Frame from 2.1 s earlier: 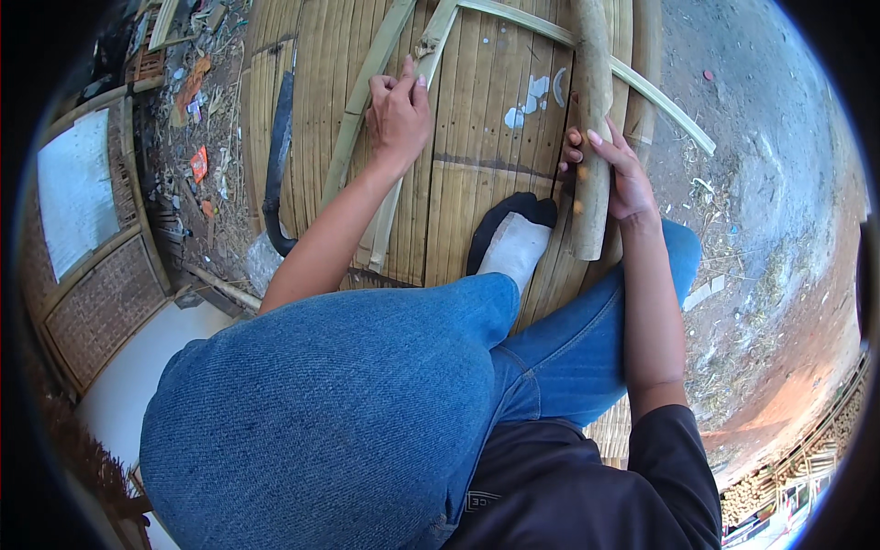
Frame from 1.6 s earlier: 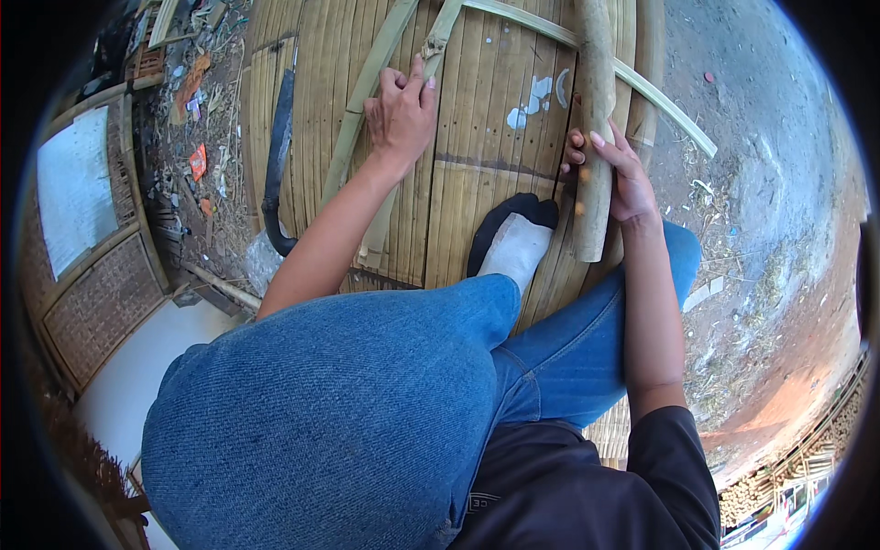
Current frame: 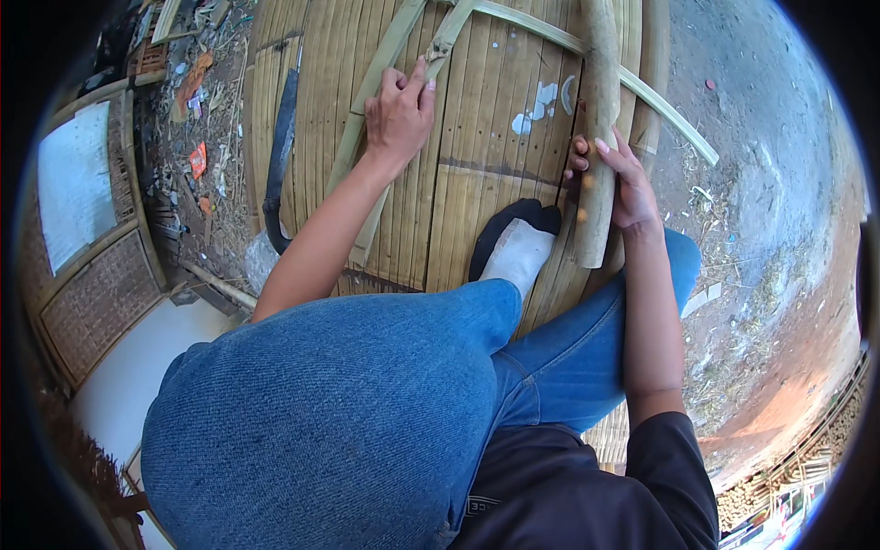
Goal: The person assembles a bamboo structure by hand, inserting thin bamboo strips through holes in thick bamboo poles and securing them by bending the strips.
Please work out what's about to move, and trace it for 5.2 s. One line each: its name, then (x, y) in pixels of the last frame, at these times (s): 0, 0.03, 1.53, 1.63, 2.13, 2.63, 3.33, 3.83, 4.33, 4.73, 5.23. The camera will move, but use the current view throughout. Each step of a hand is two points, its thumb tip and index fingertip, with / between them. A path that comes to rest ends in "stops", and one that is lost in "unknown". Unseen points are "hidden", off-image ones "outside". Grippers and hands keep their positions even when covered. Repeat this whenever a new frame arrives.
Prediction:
thick bamboo pole with hole: (601, 115) (601, 115) outside outside outside stops
bamboo strip with rough knot: (406, 110) (406, 110) (420, 111) (420, 108) (413, 115) (409, 117) (410, 117) (404, 123) (378, 147) (386, 93) (385, 48)
wide greenish bamboo strip: (362, 104) (362, 104) (362, 104) (362, 104) (362, 104) (362, 104) (362, 104) (359, 117) (368, 144) (342, 131) (347, 86)
long pale bamboo strip: (593, 55) (593, 55) (593, 55) (593, 55) (593, 55) (593, 55) (590, 62) (604, 66) (657, 235) (685, 258) (847, 280)
left hand: (431, 87)/(424, 63) (431, 87)/(424, 64) (446, 91)/(433, 62) (445, 92)/(433, 64) (439, 97)/(429, 72) (435, 101)/(425, 73) (437, 108)/(423, 72) (428, 123)/(416, 79) (412, 147)/(417, 95) (410, 93)/(402, 77) (411, 62)/(399, 39)
right hand: (600, 144)/(592, 115) (600, 145)/(591, 114) (605, 23)/outside (601, 14)/outside (513, 32)/(508, 3) (514, 30)/(505, 9) (459, 2)/outside (455, 4)/(491, 12) (521, 37)/(543, 60) (555, 4)/(564, 24) (588, 12)/outside

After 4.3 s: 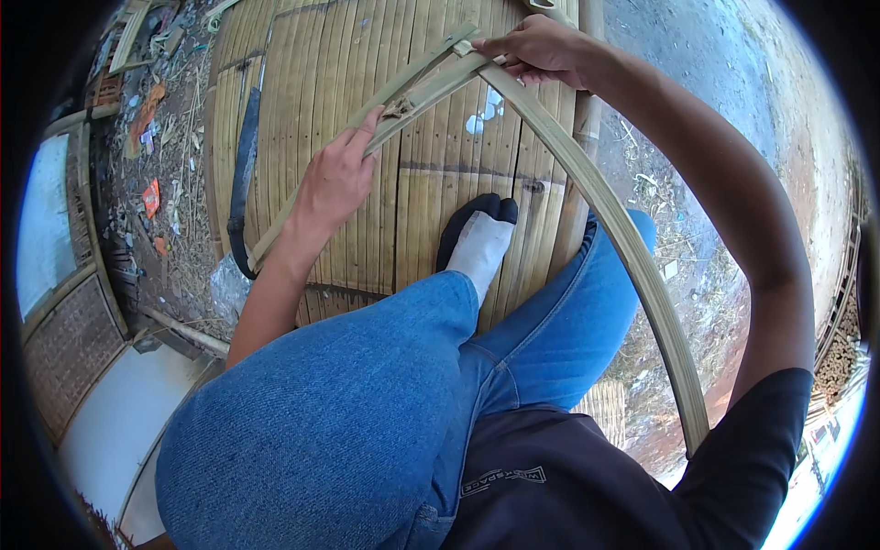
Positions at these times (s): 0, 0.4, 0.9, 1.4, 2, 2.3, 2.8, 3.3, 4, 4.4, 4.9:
bamboo strip with rough knot: (344, 154) (349, 104) (350, 61) (335, 59) (284, 128) (312, 189) (361, 202) (366, 198) (367, 199) (367, 198) (375, 194)
wide greenish bamboo strip: (337, 148) (313, 135) (323, 89) (320, 103) (262, 240) (313, 296) (361, 293) (362, 297) (361, 302) (364, 296) (377, 290)
long pale bamboo strip: (609, 209) (632, 249) (796, 239) (825, 117) (800, 321) (723, 400) (719, 408) (724, 395) stops
left hand: (375, 153)/(379, 103) (371, 103)/(362, 90) (375, 72)/(364, 52) (386, 60)/(370, 39) (344, 151)/(322, 115) (369, 236)/(363, 165) (393, 275)/(380, 219) (419, 290)/(385, 225) (411, 280)/(387, 224) (408, 278)/(384, 230) (423, 250)/(417, 181)
right hand: (472, 46)/(492, 66) (503, 14)/(510, 31) (532, 19)/outside outside (642, 40)/(595, 23) (672, 149)/(633, 160) (610, 289)/(647, 192) (622, 239)/(644, 189) (630, 236)/(643, 193) (630, 234)/(642, 188) (626, 230)/(646, 180)

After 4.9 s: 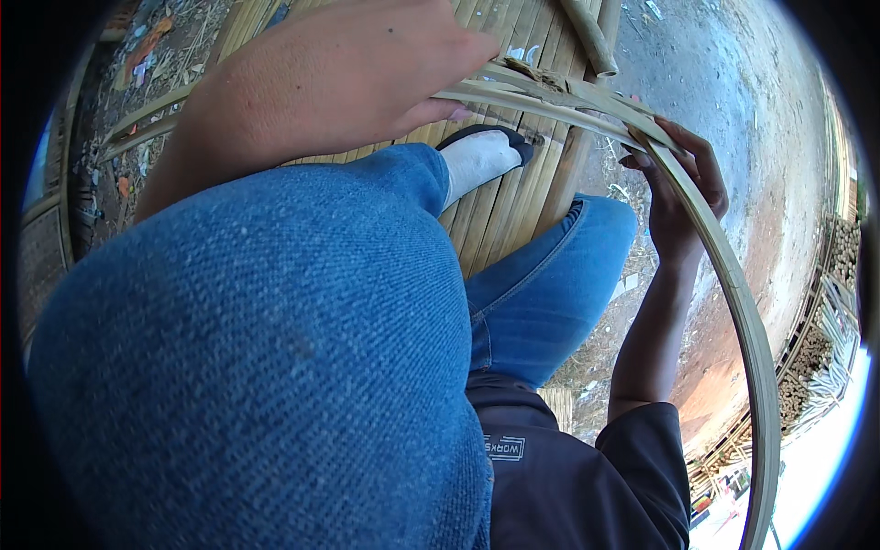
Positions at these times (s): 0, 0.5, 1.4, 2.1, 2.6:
bamboo strip with rough knot: (419, 60) (429, 68) (439, 65) stops
left hand: (461, 109)/(471, 50) (458, 114)/(462, 67) (469, 105)/(482, 59) stops

